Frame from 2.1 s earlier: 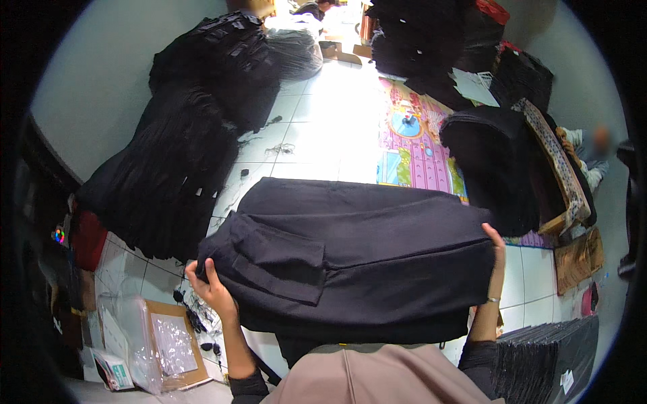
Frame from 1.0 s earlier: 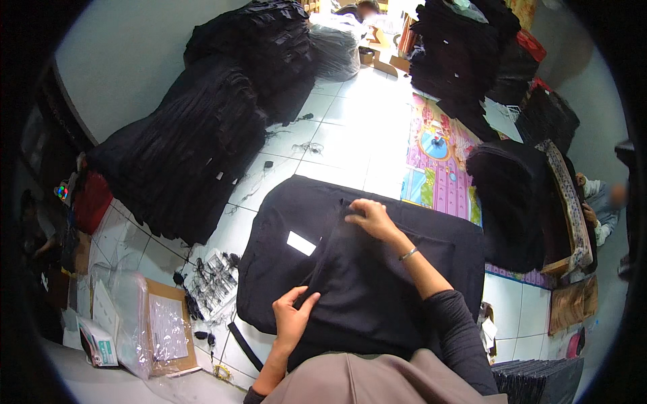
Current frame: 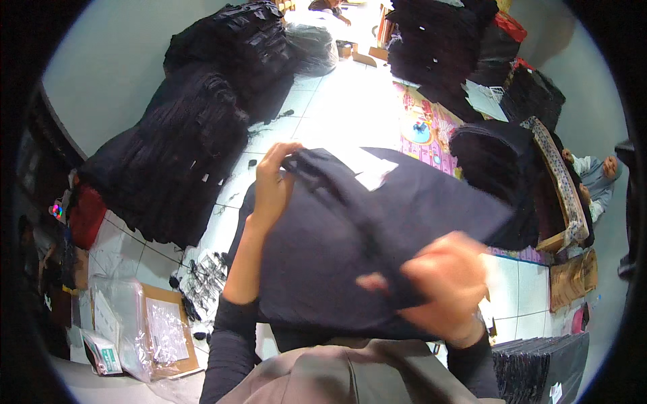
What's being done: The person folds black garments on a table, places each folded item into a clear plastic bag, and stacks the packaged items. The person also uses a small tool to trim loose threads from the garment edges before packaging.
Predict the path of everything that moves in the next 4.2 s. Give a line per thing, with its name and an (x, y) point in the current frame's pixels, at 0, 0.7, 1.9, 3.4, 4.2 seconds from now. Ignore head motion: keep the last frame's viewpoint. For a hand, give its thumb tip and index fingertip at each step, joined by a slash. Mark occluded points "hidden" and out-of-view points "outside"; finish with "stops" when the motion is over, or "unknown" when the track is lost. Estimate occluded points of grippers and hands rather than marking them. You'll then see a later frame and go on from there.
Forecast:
black T-shirt: (369, 232) (365, 244) (368, 255) (359, 252) (343, 254)
left hand: (294, 170)/(299, 152) (293, 300)/(298, 288) (332, 217)/(311, 200) (291, 295)/(295, 286) (314, 216)/(305, 221)
right hand: (385, 284)/(411, 273) (433, 290)/(433, 277) (395, 198)/(404, 191) (415, 299)/(414, 286) (369, 230)/(387, 235)

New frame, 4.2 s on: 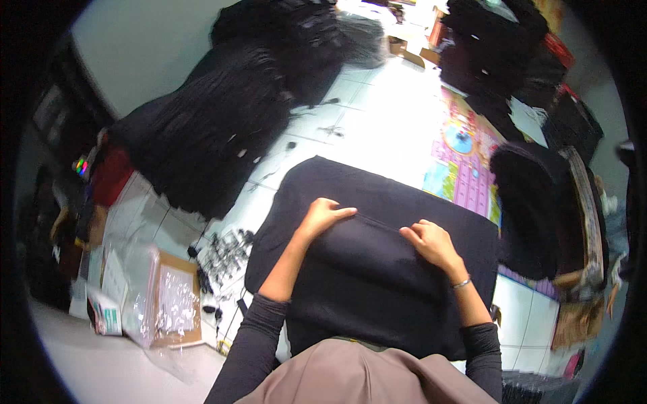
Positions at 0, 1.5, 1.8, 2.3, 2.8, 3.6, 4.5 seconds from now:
black T-shirt: (372, 252) (420, 262) (421, 263) (431, 249) (445, 270) (404, 284) (383, 243)
clear plastic bag: hidden (133, 286) (132, 273) (194, 257) (337, 235) (329, 222) (374, 241)
left hand: (350, 209)/(339, 212) (129, 255)/(125, 259) (125, 268)/(123, 270) (196, 206)/(202, 213) (381, 292)/(365, 256) (365, 231)/(367, 218) (362, 298)/(343, 269)
right hand: (402, 233)/(418, 242) (436, 269)/(445, 255) (441, 269)/(449, 260) (446, 263)/(457, 251) (461, 280)/(472, 272) (417, 302)/(426, 289) (418, 286)/(416, 293)

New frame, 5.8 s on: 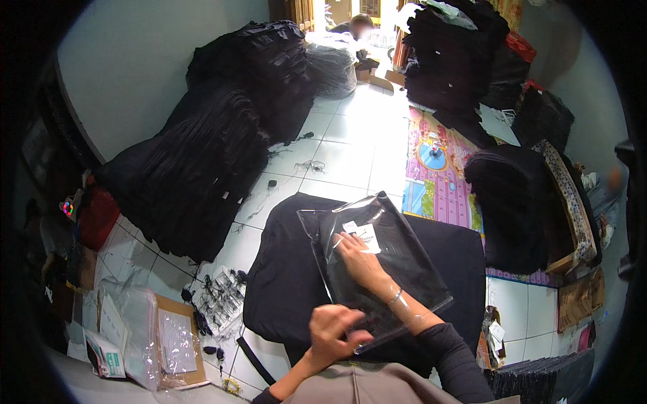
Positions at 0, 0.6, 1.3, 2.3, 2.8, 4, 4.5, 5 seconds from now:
black T-shirt: (376, 265) (377, 269) (373, 267) (411, 271) (379, 277) (415, 241) (388, 275) (378, 277)
clear plastic bag: (372, 265) (374, 270) (375, 270) (414, 272) (379, 281) (422, 225) (387, 280) (377, 281)
left hand: (365, 326)/(355, 316) (342, 299)/(338, 308) (317, 239)/(303, 215) (321, 296)/(317, 279) (359, 343)/(366, 338) (283, 186)/(298, 176) (324, 314)/(334, 301) unknown
right hand: (341, 254)/(331, 237) (323, 244)/(313, 223) (382, 345)/(381, 331) (384, 301)/(393, 300) (415, 333)/(426, 292) (538, 227)/(538, 220) (451, 284)/(450, 286) (379, 247)/(388, 224)

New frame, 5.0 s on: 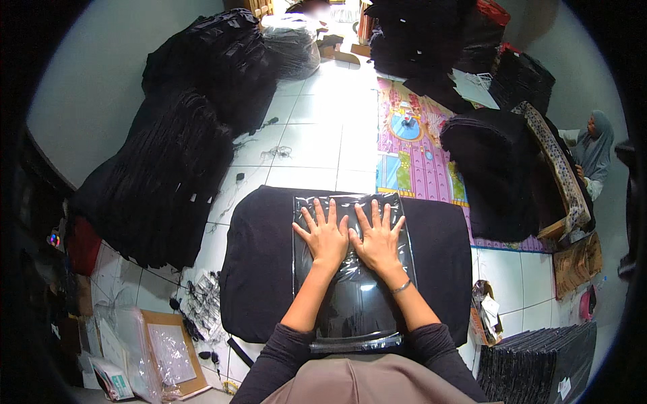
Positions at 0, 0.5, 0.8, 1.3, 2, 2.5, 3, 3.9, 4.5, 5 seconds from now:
black T-shirt: (354, 263) (355, 267) (352, 245) (353, 248) (355, 247) (355, 247) (354, 242) (368, 248) (371, 247) (396, 258)
clear plastic bag: (354, 268) (355, 270) (352, 250) (353, 252) (355, 250) (355, 250) (354, 244) (368, 248) (371, 247) (396, 258)
thin adhesive backing strip: hidden hidden hidden (371, 315) (425, 299) hidden hidden hidden hidden hidden
right hand: (351, 231)/(358, 205) (406, 256)/(418, 242) (356, 264)/(362, 236) (323, 312)/(322, 305) (495, 280)/(495, 281) (366, 319)/(375, 297) (383, 304)/(394, 298) (407, 210)/(397, 194) (349, 282)/(354, 256) (358, 306)/(366, 279)

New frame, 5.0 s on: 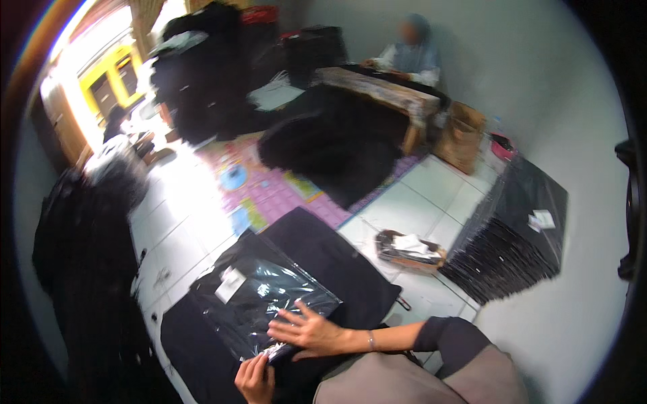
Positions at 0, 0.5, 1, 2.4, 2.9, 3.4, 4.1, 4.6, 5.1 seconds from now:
black T-shirt: (263, 296) (499, 167) (540, 211) (511, 229) stops
black T-shirt: (318, 265) (318, 265) (318, 265) (235, 292) (260, 328) (261, 286) (254, 320) (249, 330) (253, 317)
clear plastic bag: (263, 296) (499, 167) (540, 211) (511, 229) stops
left hand: (270, 364)/(265, 355) (233, 370)/(222, 361) (238, 368)/(227, 359) (147, 370)/(157, 362) outside (178, 376)/(181, 376) outside outside (229, 398)/(207, 396)
right hand: (291, 344)/(274, 323) (520, 163)/(512, 136) (527, 233)/(529, 214) (358, 188)/(348, 185) (409, 250)/(412, 248) (346, 202)/(351, 206) (320, 240)/(316, 233) (216, 322)/(211, 314) (301, 328)/(280, 305)

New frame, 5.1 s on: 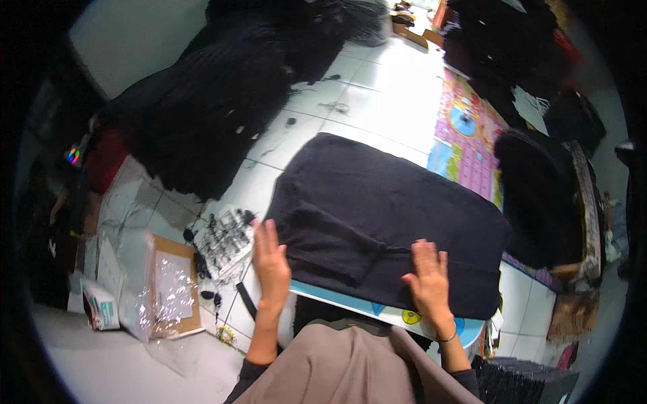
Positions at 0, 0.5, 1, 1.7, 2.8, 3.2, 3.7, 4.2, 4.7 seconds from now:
black T-shirt: (384, 224) (394, 236) (387, 244) (382, 242) (374, 263) (388, 243) (386, 235) (385, 245) (383, 246)
left hand: (284, 247)/(270, 224) (253, 247)/(241, 260) (241, 247)/(229, 243) (310, 155)/(307, 151) (289, 178)/(276, 180) (276, 156)/(267, 152) (301, 200)/(326, 184) (293, 220)/(311, 204) (314, 215)/(312, 205)
right hand: (408, 278)/(422, 248) (492, 280)/(482, 291) (491, 293)/(490, 297) (527, 227)/(527, 223) (480, 233)/(486, 221) (502, 219)/(505, 212) (488, 226)/(482, 209) (482, 266)/(486, 239) (408, 309)/(386, 250)

